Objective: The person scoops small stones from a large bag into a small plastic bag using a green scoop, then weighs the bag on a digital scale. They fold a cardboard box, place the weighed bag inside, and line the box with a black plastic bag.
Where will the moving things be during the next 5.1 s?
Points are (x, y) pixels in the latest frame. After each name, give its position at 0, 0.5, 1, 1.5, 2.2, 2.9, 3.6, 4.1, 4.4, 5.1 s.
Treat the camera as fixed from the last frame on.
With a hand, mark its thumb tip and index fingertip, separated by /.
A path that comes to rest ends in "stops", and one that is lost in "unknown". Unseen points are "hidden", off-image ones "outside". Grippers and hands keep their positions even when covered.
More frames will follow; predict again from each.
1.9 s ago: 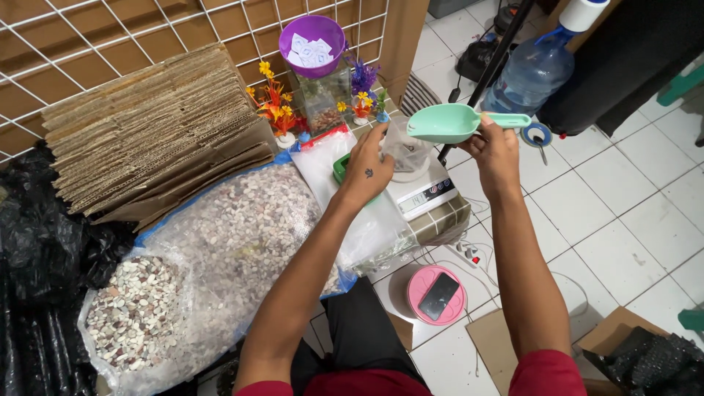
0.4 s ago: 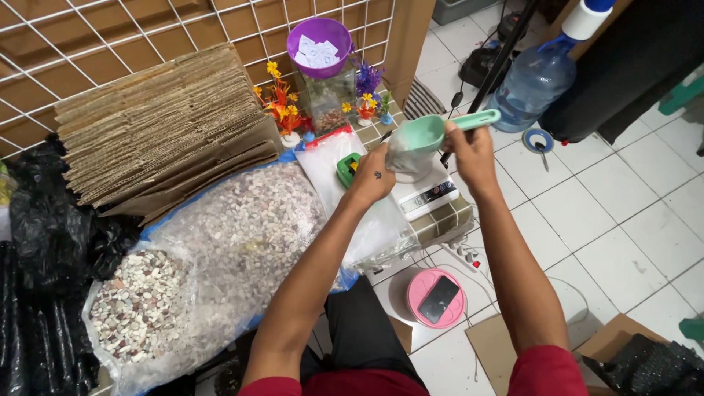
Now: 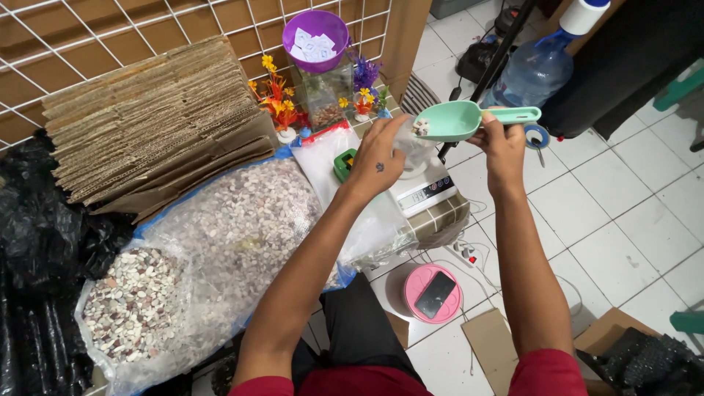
green plastic scoop: (462, 120) (464, 118) (466, 119) (466, 119) (463, 121) (468, 120) (470, 120) (477, 118) (482, 119) (491, 121)
left hand: (396, 151)/(407, 116) (409, 161)/(425, 129) (403, 158)/(415, 123) (405, 159)/(418, 124) (409, 158)/(427, 124) (405, 157)/(420, 128) (402, 158)/(421, 131) (381, 144)/(393, 122) (367, 149)/(366, 145) (375, 151)/(369, 146)
right hand: (486, 113)/(486, 108) (487, 110)/(489, 103) (491, 112)/(492, 106) (492, 112)/(492, 105) (487, 114)/(490, 105) (493, 114)/(495, 106) (494, 114)/(496, 105) (504, 113)/(505, 105) (510, 115)/(511, 106) (521, 117)/(521, 110)

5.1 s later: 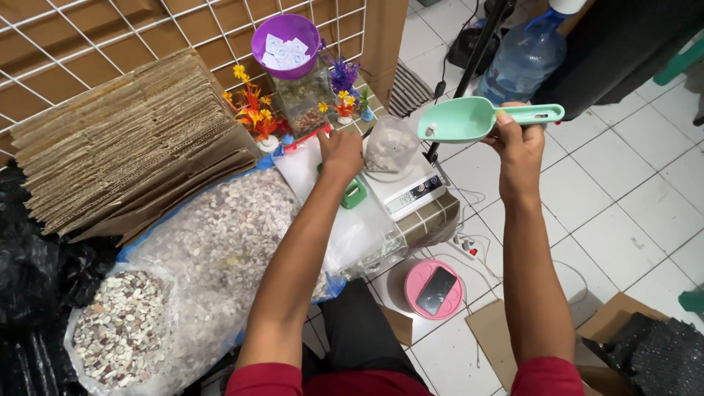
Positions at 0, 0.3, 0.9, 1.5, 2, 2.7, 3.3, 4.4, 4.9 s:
green plastic scoop: (473, 119) (481, 117) (479, 119) (414, 132) (350, 130) (325, 142) (269, 174) (97, 304) (102, 319)
left hand: (360, 153)/(355, 148) (377, 110)/(383, 101) (376, 119)/(379, 116) (411, 186)/(386, 104) (349, 163)/(324, 108) (326, 172)/(298, 119) (274, 206)/(241, 151) (116, 356)/(85, 337) (73, 375)/(70, 354)
right hand: (503, 114)/(504, 105) (510, 113)/(512, 104) (509, 114)/(511, 104) (452, 119)/(448, 109) (413, 123)/(422, 117) (420, 131)/(420, 121) (363, 114)/(347, 115) (158, 297)/(138, 297) (138, 371)/(125, 364)

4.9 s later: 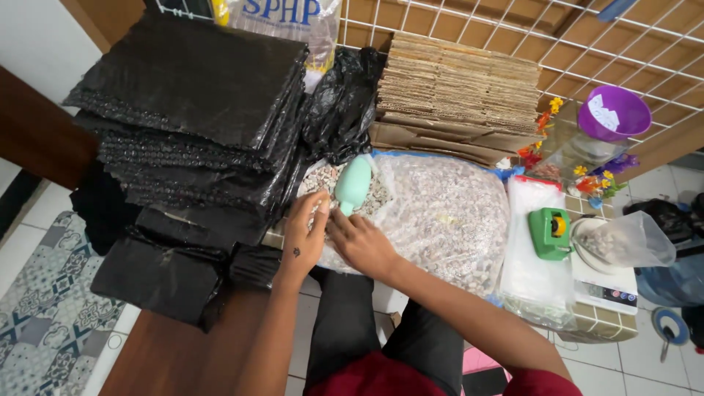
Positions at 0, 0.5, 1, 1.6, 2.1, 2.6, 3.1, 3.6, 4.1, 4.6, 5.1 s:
small cardboard box: hidden hidden (424, 127) (501, 83) (538, 216) (485, 237) (499, 224) (486, 215) (491, 221) (490, 222) (490, 228)
left hand: (325, 206)/(326, 191) (350, 221)/(351, 220) (435, 182)/(434, 142) (442, 175)/(437, 139) (484, 190)/(485, 160) (494, 170)/(475, 147) (456, 183)/(456, 143) (443, 199)/(443, 159) (493, 220)/(482, 177) (499, 191)/(492, 166) (505, 154)/(495, 151)
right hand: (333, 238)/(330, 226) (391, 181)/(395, 182) (460, 132)/(467, 127) (579, 106)/(590, 102) (557, 213)/(567, 182) (500, 202)/(500, 183) (546, 198)/(552, 174) (528, 178)/(515, 143) (514, 186)/(517, 173) (505, 228)/(539, 191) (525, 265)/(526, 220)

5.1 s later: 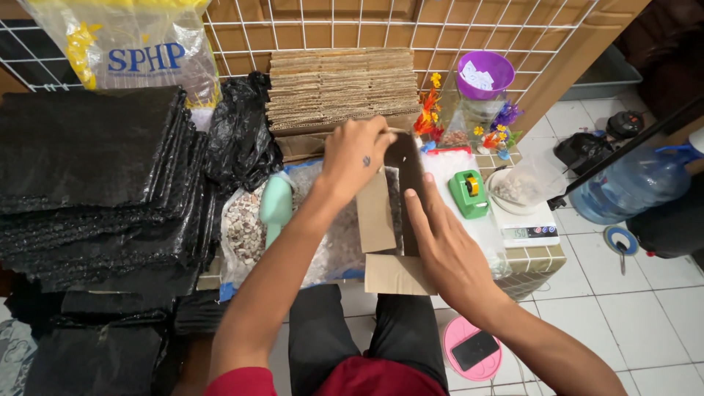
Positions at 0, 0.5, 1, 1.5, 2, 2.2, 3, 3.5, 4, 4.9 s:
small cardboard box: (394, 209) (395, 202) (407, 200) (388, 188) (382, 187) (381, 185) (374, 183) (400, 145) (391, 188) (383, 199)
left hand: (392, 138)/(384, 137) (386, 127)/(386, 130) (392, 158)/(411, 134) (388, 181)/(395, 175) (399, 263)/(388, 222) (390, 219)/(374, 227) (375, 200)/(341, 168) (381, 213)/(347, 170) (342, 207)/(351, 180) (342, 215)/(326, 188)
right hand: (427, 233)/(411, 193) (407, 244)/(394, 210) (419, 240)/(412, 199) (410, 209)/(410, 204) (416, 201)/(416, 202) (418, 202)/(416, 206) (402, 198)/(413, 177) (404, 216)/(435, 181) (439, 205)/(436, 186) (431, 194)/(438, 170)

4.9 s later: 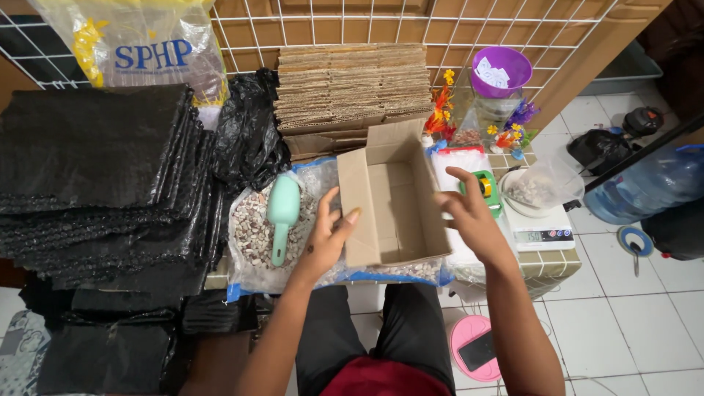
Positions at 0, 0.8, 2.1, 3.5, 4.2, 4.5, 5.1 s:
small cardboard box: (394, 200) (393, 202) (392, 220) (389, 211) (365, 226) (368, 226) (357, 236)
left hand: (352, 216)/(335, 188) (411, 256)/(378, 196) (369, 200)/(362, 197) (408, 275)/(393, 263) (413, 285)/(394, 254) (322, 190)/(317, 177) (314, 167)/(308, 163)
right hand: (443, 196)/(451, 170) (413, 192)/(427, 171) (408, 163)/(409, 147) (397, 167)/(400, 145) (393, 164)/(408, 148) (394, 156)/(416, 127) (380, 157)/(375, 144)

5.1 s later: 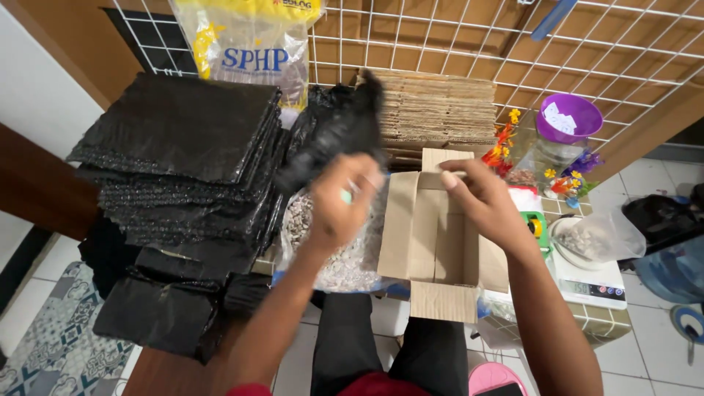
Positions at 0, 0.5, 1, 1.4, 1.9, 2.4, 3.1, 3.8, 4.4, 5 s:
small cardboard box: (443, 233) (467, 219) stops
black plastic bag: (339, 134) (448, 232) (438, 259) (430, 240) (425, 239) (431, 243) (426, 259) (420, 268) (435, 261) (438, 257)
left hand: (383, 175)/(378, 170) (420, 235)/(420, 215) (385, 197)/(388, 182) (364, 195)/(367, 200) (354, 190)/(352, 203) (359, 203)/(353, 218) (351, 201)/(346, 212) (341, 198)/(340, 209) (355, 226)/(369, 207) (376, 233)/(370, 226)
right hand: (444, 177)/(440, 165) (467, 219)/(464, 219) (492, 229)/(476, 226) (519, 236)/(524, 217) (524, 221)/(517, 232) (548, 232)/(548, 249) (571, 221)/(562, 234) (567, 232)/(561, 244) (578, 217)/(586, 238) (577, 206)/(585, 234)

